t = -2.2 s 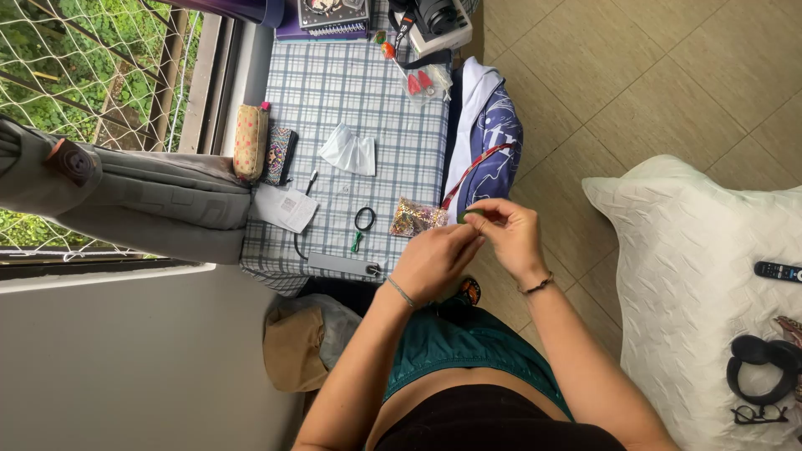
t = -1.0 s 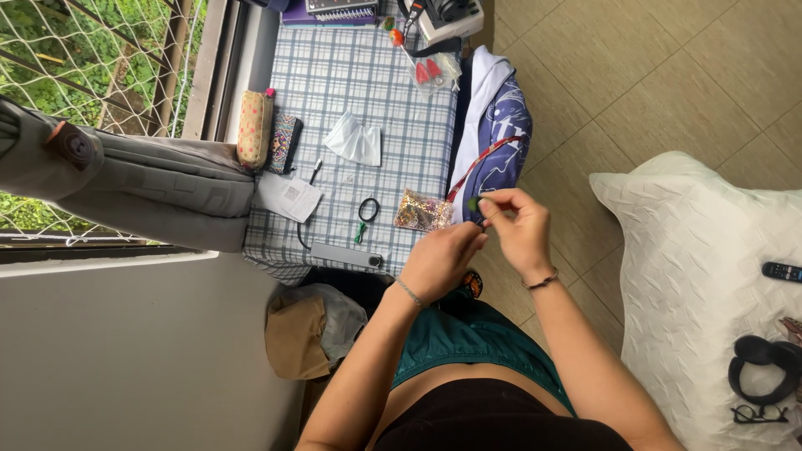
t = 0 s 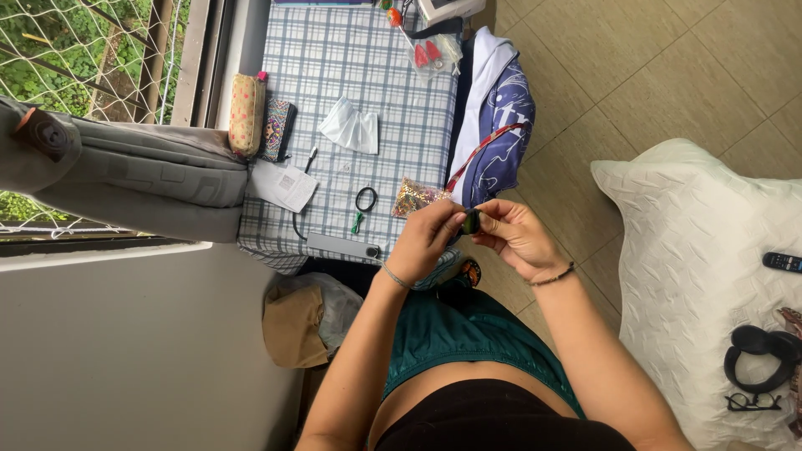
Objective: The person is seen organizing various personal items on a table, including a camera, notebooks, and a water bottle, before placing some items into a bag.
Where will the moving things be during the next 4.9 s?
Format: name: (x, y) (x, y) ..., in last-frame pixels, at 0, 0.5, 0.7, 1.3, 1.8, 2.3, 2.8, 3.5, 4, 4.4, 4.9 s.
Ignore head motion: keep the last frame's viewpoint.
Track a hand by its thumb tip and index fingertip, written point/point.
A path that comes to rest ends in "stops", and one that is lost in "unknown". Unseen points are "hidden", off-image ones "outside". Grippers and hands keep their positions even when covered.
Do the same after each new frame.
small dark green trinket: (471, 222) (460, 223) (468, 221) (418, 193) (381, 185) hidden hidden hidden hidden hidden hidden
small glittery drawstring pouch: (417, 199) (417, 199) (422, 194) (407, 187) (370, 177) (360, 176) (359, 172) (361, 174) stops
left hand: (464, 218)/(463, 220) (458, 236)/(462, 236) (452, 227)/(440, 214) (400, 206)/(406, 198) (372, 186)/(378, 182) (370, 186)/(376, 175) (370, 173)/(367, 165) (357, 186)/(357, 179) (360, 189)/(347, 186) (361, 190)/(349, 189) (364, 183)/(351, 181)
right hand: (484, 216)/(476, 213) (468, 218)/(466, 219) (477, 217)/(477, 217) (424, 192)/(426, 189) (389, 187)/(390, 182) (381, 199)/(381, 195) (385, 172)/(386, 173) (378, 185)/(376, 168) (389, 166)/(387, 169) (395, 154)/(392, 161) (381, 167)/(378, 162)

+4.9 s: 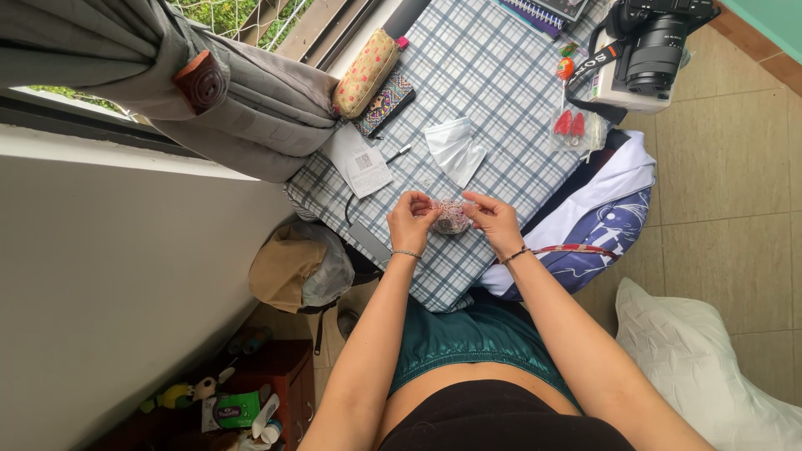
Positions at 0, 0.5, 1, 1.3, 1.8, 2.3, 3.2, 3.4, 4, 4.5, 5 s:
small glittery drawstring pouch: (451, 217) (453, 218) (454, 219) (457, 219) (448, 217) (447, 217) (446, 212) (449, 208) (458, 218) (486, 217) (489, 216)
left hand: (439, 211)/(428, 201) (427, 204)/(428, 199) (443, 208)/(445, 205) (445, 217)/(444, 213) (425, 197)/(427, 201) (385, 195)/(392, 199) (426, 216)/(422, 207) (443, 225)/(434, 207) (447, 221)/(440, 204) (488, 220)/(476, 215) (489, 212)/(479, 213)
right hand: (465, 207)/(463, 196) (472, 205)/(470, 206) (472, 205)/(469, 205) (470, 204)/(467, 205) (484, 202)/(481, 200) (504, 196)/(506, 194) (456, 225)/(464, 198) (445, 226)/(459, 194) (468, 215)/(470, 209) (496, 220)/(496, 216) (498, 216)/(500, 214)

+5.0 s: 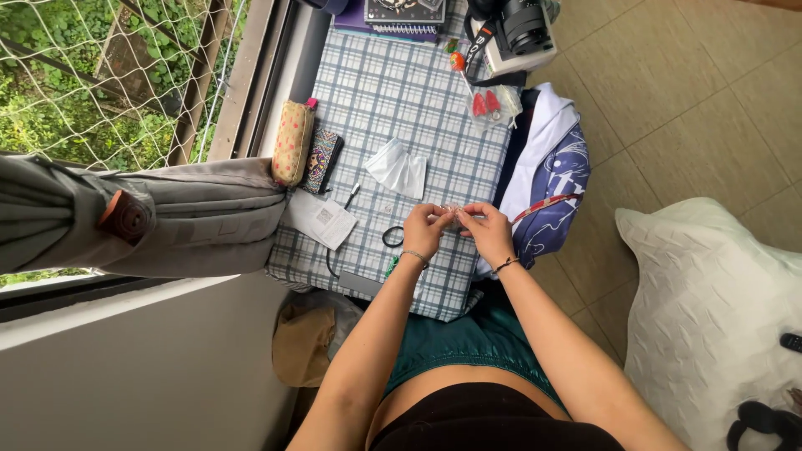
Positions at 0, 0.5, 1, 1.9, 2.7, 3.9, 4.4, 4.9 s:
small glittery drawstring pouch: (454, 217) (475, 171) (472, 153) (472, 157) (472, 157) (457, 179) (428, 233) (428, 228)
clear bag with red earrings: (494, 105) (494, 105) (484, 107) (485, 130) (468, 143) (438, 178) (423, 222) (425, 220)
left hand: (452, 213)/(444, 219) (464, 156)/(458, 157) (465, 132)/(459, 139) (464, 136)/(463, 133) (446, 156)/(432, 148) (454, 187)/(445, 180) (390, 262)/(378, 256) (340, 258)/(317, 252)
right hand: (461, 213)/(463, 210) (474, 189)/(472, 167) (498, 110)/(511, 109) (502, 129)/(499, 115) (513, 144)/(510, 113) (451, 188)/(448, 176) (437, 215)/(436, 208) (376, 243)/(373, 225)

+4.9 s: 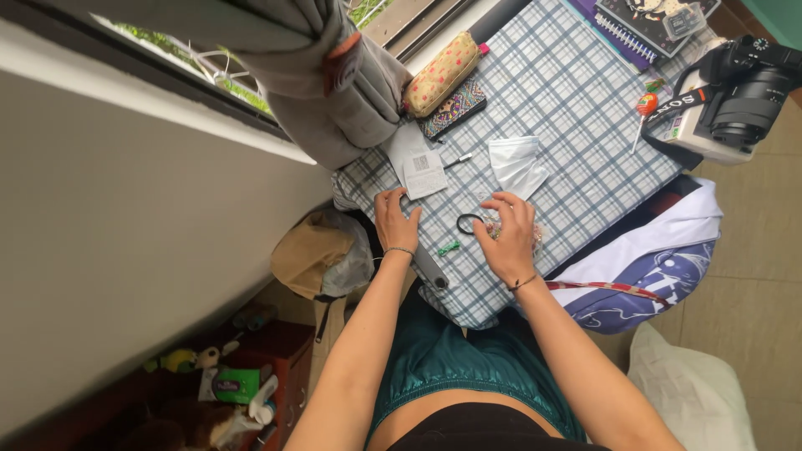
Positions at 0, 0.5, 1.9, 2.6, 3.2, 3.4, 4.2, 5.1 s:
white paper receipt: (417, 163) (426, 161) (611, 271) (613, 287) (636, 310) (651, 320) (664, 341) (801, 335)
left hand: (420, 210)/(404, 191) (429, 185)/(425, 186) (568, 289)/(568, 258) (601, 299)/(603, 264) (625, 311)/(632, 272) (638, 331)/(655, 290) (684, 353)/(689, 335) outside
right hand: (476, 224)/(485, 207) (472, 231)/(478, 217) (649, 279)/(649, 260) (637, 298)/(647, 278) (639, 332)/(664, 298) (658, 352)/(686, 314) (677, 357)/(686, 347) outside

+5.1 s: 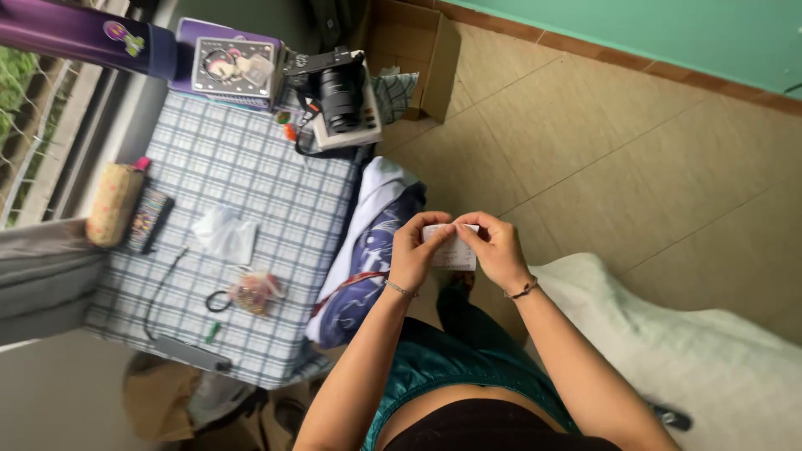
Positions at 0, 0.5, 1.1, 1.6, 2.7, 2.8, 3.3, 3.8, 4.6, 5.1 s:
white paper receipt: (451, 247) (461, 176) (338, 29) outside (228, 16) (230, 19) hidden hidden hidden hidden
blue hamsa spiral notebook: hidden hidden hidden hidden hidden hidden (244, 37) (244, 37) (245, 46) (255, 64)
left hand: (451, 227)/(448, 221) (450, 152)/(446, 153) (308, 10)/(306, 15) (253, 41)/(219, 83) (253, 27)/(217, 78) (256, 28)/(216, 76) (221, 59)/(221, 93) (276, 52)/(216, 58) (260, 55)/(206, 75) (256, 68)/(215, 93)
right hand: (460, 227)/(456, 226) (478, 145)/(473, 150) (354, 37)/(341, 16) outside (237, 15)/(221, 16) (235, 15)/(221, 10) (230, 13)/(228, 22) (259, 38)/(233, 22) (257, 48)/(240, 41) (256, 61)/(247, 53)

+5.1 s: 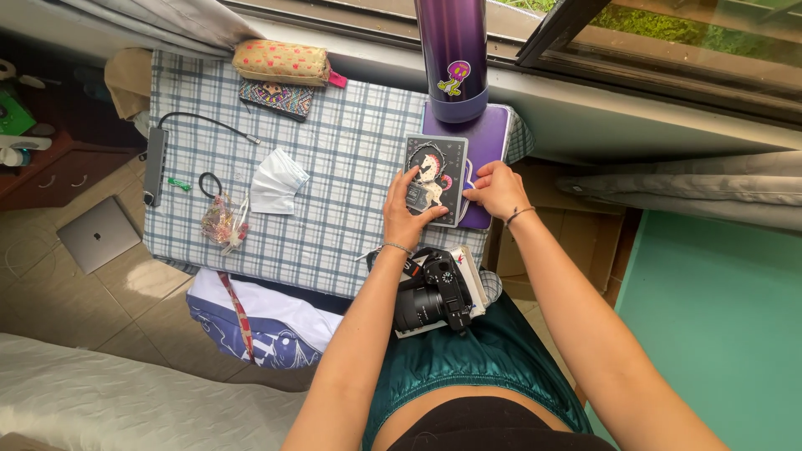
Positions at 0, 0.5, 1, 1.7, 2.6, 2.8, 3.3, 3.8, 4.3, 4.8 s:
dark unicorn notebook: (434, 179) (466, 169) (459, 167) (458, 133) (458, 133) (458, 133) (457, 135) (465, 139) stops
blue hamsa spiral notebook: (466, 188) (498, 195) (546, 174) (469, 173) (463, 177) stops
clear memory card case: (417, 197) (433, 195) (448, 194) (400, 192) (461, 182) stops
thin dark bracelet: (425, 163) (425, 163) (445, 159) hidden (463, 163) stops
purple water bottle: (452, 53) (452, 53) (452, 53) (452, 53) (452, 53) (452, 53) (452, 53) (452, 53) (437, 2) (359, 142)
left hand: (447, 211)/(415, 167) (471, 201)/(443, 158) (466, 208)/(437, 166) (422, 200)/(405, 191) (472, 206)/(469, 159) (447, 182)/(430, 156) (439, 171)/(419, 162) (468, 106)/(397, 90) (474, 56)/(400, 18) (383, 151)/(327, 115)
right hand: (467, 193)/(479, 177) (513, 194)/(510, 194) (591, 173)/(584, 170) (486, 180)/(501, 158) (513, 193)/(531, 172) (521, 175)/(532, 167) (496, 171)/(490, 156) (496, 167)/(502, 159) (482, 147)/(502, 130) (368, 183)/(374, 140)

